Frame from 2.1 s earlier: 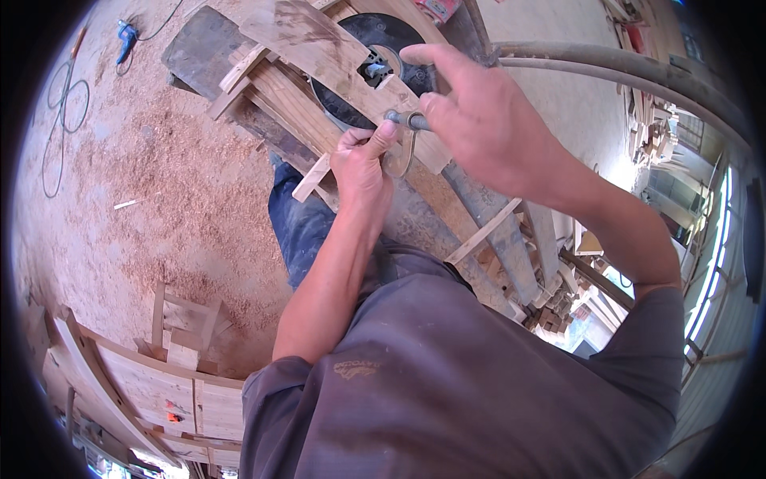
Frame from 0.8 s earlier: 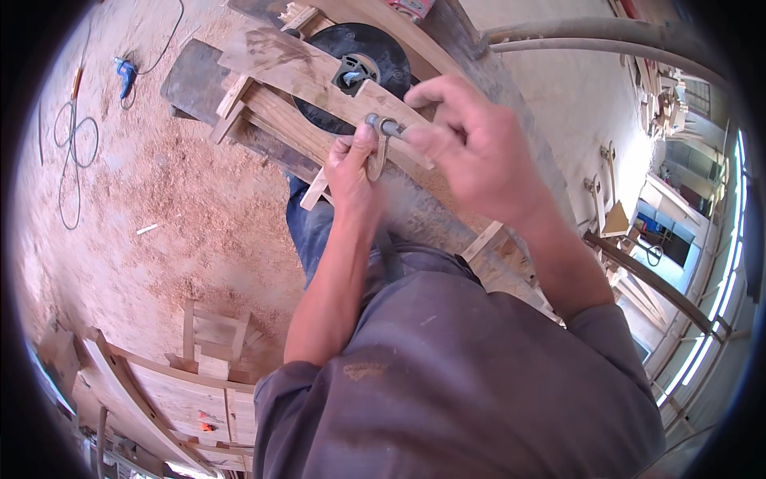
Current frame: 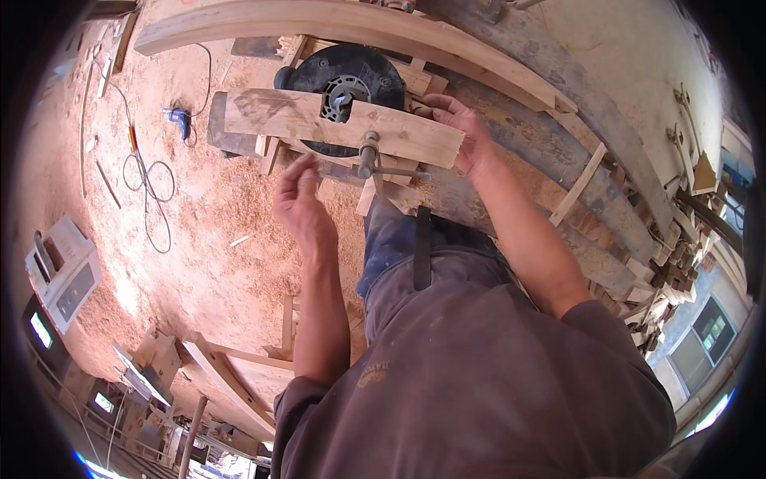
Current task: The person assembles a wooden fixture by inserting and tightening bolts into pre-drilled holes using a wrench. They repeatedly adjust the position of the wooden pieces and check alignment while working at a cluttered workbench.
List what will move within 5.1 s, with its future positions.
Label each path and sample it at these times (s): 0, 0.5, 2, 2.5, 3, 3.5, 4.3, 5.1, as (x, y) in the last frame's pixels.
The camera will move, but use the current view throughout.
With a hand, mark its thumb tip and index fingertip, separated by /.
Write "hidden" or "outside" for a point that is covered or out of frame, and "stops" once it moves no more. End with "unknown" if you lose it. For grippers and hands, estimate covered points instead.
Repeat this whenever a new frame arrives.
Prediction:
short notched wooden board: (339, 125) (341, 125) (334, 126) (327, 124) (325, 122) (335, 125) (322, 128) (326, 126)
wooden-handled hammer: (479, 7) (479, 7) (479, 7) (479, 7) (479, 7) (479, 7) outside hidden
left hand: (307, 167)/(307, 159) (369, 148)/(366, 121) (164, 153)/(181, 113) (190, 97)/(214, 62) (194, 82)/(212, 52) (358, 163)/(331, 145) (373, 135)/(352, 125) (378, 133)/(361, 121)
right hand: (434, 108)/(425, 99) (465, 115)/(455, 105) (446, 141)/(439, 114) (444, 141)/(437, 115) (445, 140)/(438, 119) outside outside (201, 55)/(209, 48)

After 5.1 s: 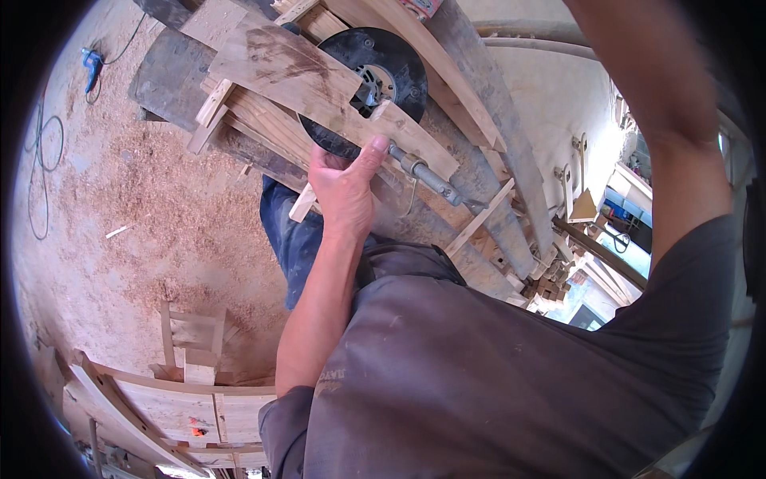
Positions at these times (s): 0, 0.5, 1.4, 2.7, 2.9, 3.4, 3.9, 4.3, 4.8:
metal C-clamp with sliding handle: (415, 168) (415, 168) (415, 168) (415, 168) (415, 168) (415, 168) (415, 171) (458, 177) (461, 172)
wooden-handled hammer: hidden hidden (487, 99) (476, 83) stops
left hand: (383, 140)/(356, 119) (384, 139)/(356, 119) (305, 145)/(302, 117) (320, 146)/(321, 105) (314, 145)/(315, 109) (315, 144)/(316, 105) (350, 199)/(316, 154) (456, 209)/(429, 161) (466, 184)/(439, 147)
right hand: outside outside (477, 90)/(475, 77) (433, 188)/(423, 182) (428, 190)/(418, 183) (425, 189)/(418, 177) (387, 177)/(378, 164) (368, 147)/(346, 130) (376, 134)/(355, 129)

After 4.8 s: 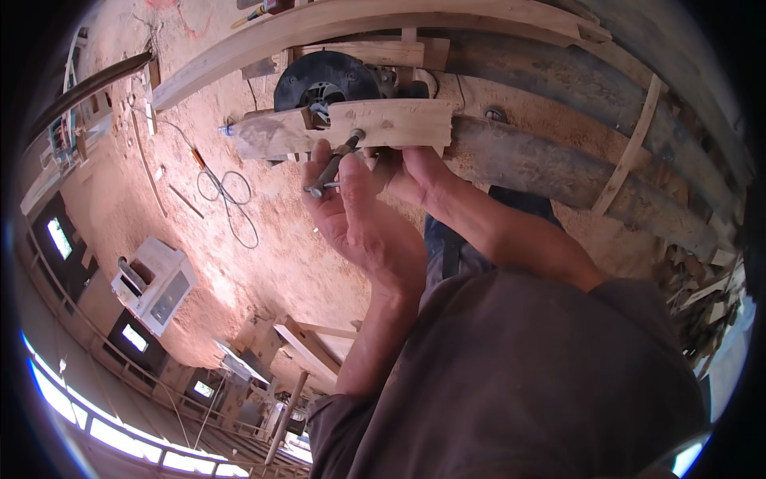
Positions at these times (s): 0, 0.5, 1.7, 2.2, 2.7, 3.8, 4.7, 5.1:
metal C-clamp with sliding handle: (341, 156) (340, 156) (342, 155) (347, 152) (340, 157) (343, 151) (338, 171) (338, 171)
left hand: (341, 166)/(334, 138) (366, 172)/(329, 144) (319, 189)/(329, 155) (319, 182)/(337, 164) (304, 215)/(306, 176) (308, 175)/(308, 168) (287, 207)/(286, 180) (348, 278)/(337, 269)
right hand: (384, 116)/(367, 122) (380, 121)/(369, 124) (378, 124)/(362, 131) (379, 127)/(362, 136) (384, 113)/(361, 120) (379, 121)/(366, 129) (459, 156)/(447, 158) (403, 160)/(387, 148)

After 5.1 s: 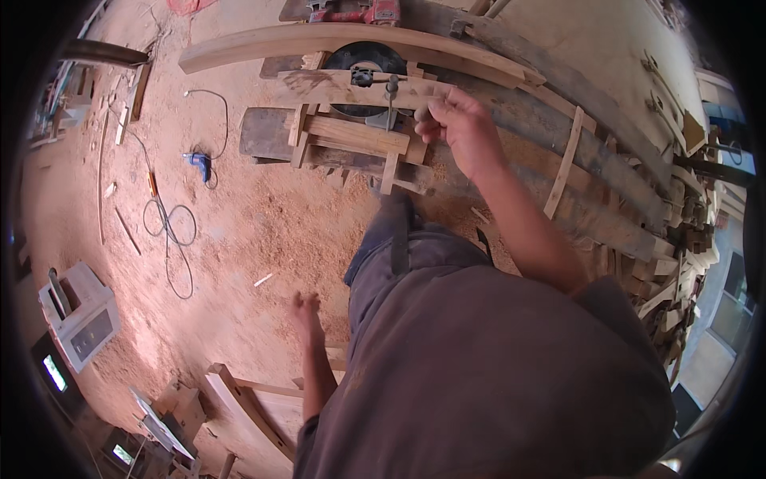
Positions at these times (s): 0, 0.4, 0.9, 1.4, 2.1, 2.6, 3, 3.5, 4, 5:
long wooden beam: (359, 36) (359, 36) (359, 36) (359, 36) (359, 36) (359, 36) (367, 58) (362, 50) (335, 49) (375, 51)
left hand: (311, 295)/(297, 290) (317, 336)/(313, 329) (204, 313)/(199, 305) (182, 260)/(183, 251) (168, 128)/(174, 125) (233, 48)/(243, 45) (282, 47)/(303, 23) (276, 44)/(297, 36) (269, 31)/(280, 45) (312, 36)/(349, 34)
right hand: (434, 101)/(420, 97) (392, 203)/(385, 201) (326, 96)/(326, 98) (357, 95)/(362, 88) (346, 97)/(358, 96) (343, 110)/(359, 111) (346, 111)/(360, 114) (260, 124)/(278, 133) (197, 47)/(221, 66) (188, 47)/(211, 69)

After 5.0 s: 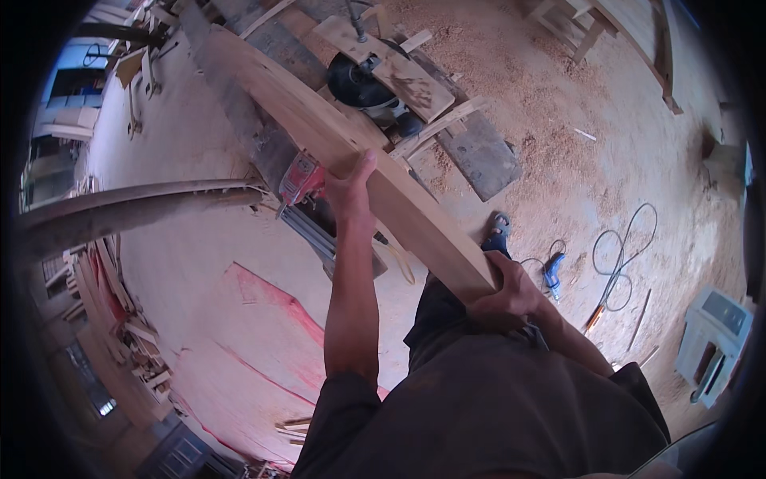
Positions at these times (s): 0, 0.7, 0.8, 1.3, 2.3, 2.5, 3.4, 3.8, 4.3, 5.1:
long wooden beam: (341, 146) (374, 134) (374, 130) (353, 145) (343, 130) stops
left hand: (372, 153)/(344, 147) (367, 92)/(345, 106) (358, 84)/(339, 97) (330, 53)/(324, 63) (331, 49)/(328, 64) (331, 48)/(329, 64) (344, 56)/(330, 72) stops
right hand: (479, 307)/(481, 259) (505, 291)/(492, 252) (505, 290)/(492, 251) (477, 140)/(468, 128) (409, 41)/(381, 49) (408, 48)/(382, 55) (407, 48)/(382, 51) (404, 58)/(386, 62) (409, 54)/(393, 58) (400, 65)/(407, 57)

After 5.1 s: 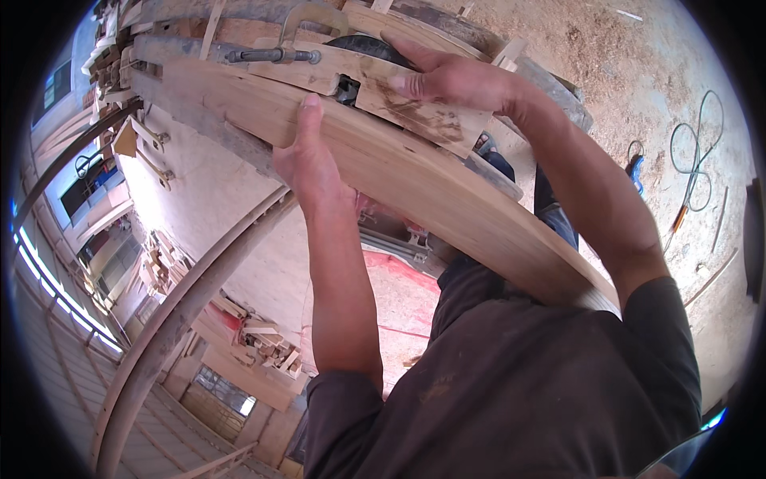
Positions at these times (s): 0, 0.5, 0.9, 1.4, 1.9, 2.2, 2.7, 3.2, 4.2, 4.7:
left hand: (310, 98)/(305, 106) (308, 104)/(301, 110) (312, 100)/(304, 104) (313, 98)/(305, 103) (309, 101)/(308, 101) (309, 102)/(304, 105) (308, 108)/(302, 110) (308, 96)/(302, 96) (310, 93)/(292, 93) (308, 89)/(287, 92)
right hand: (389, 76)/(392, 33) (393, 63)/(410, 34) (389, 63)/(410, 35) (386, 68)/(410, 37) (384, 67)/(399, 45) (382, 71)/(396, 46) (386, 69)/(394, 52) (387, 66)/(392, 58) (504, 103)/(490, 101) (507, 120)/(485, 109)

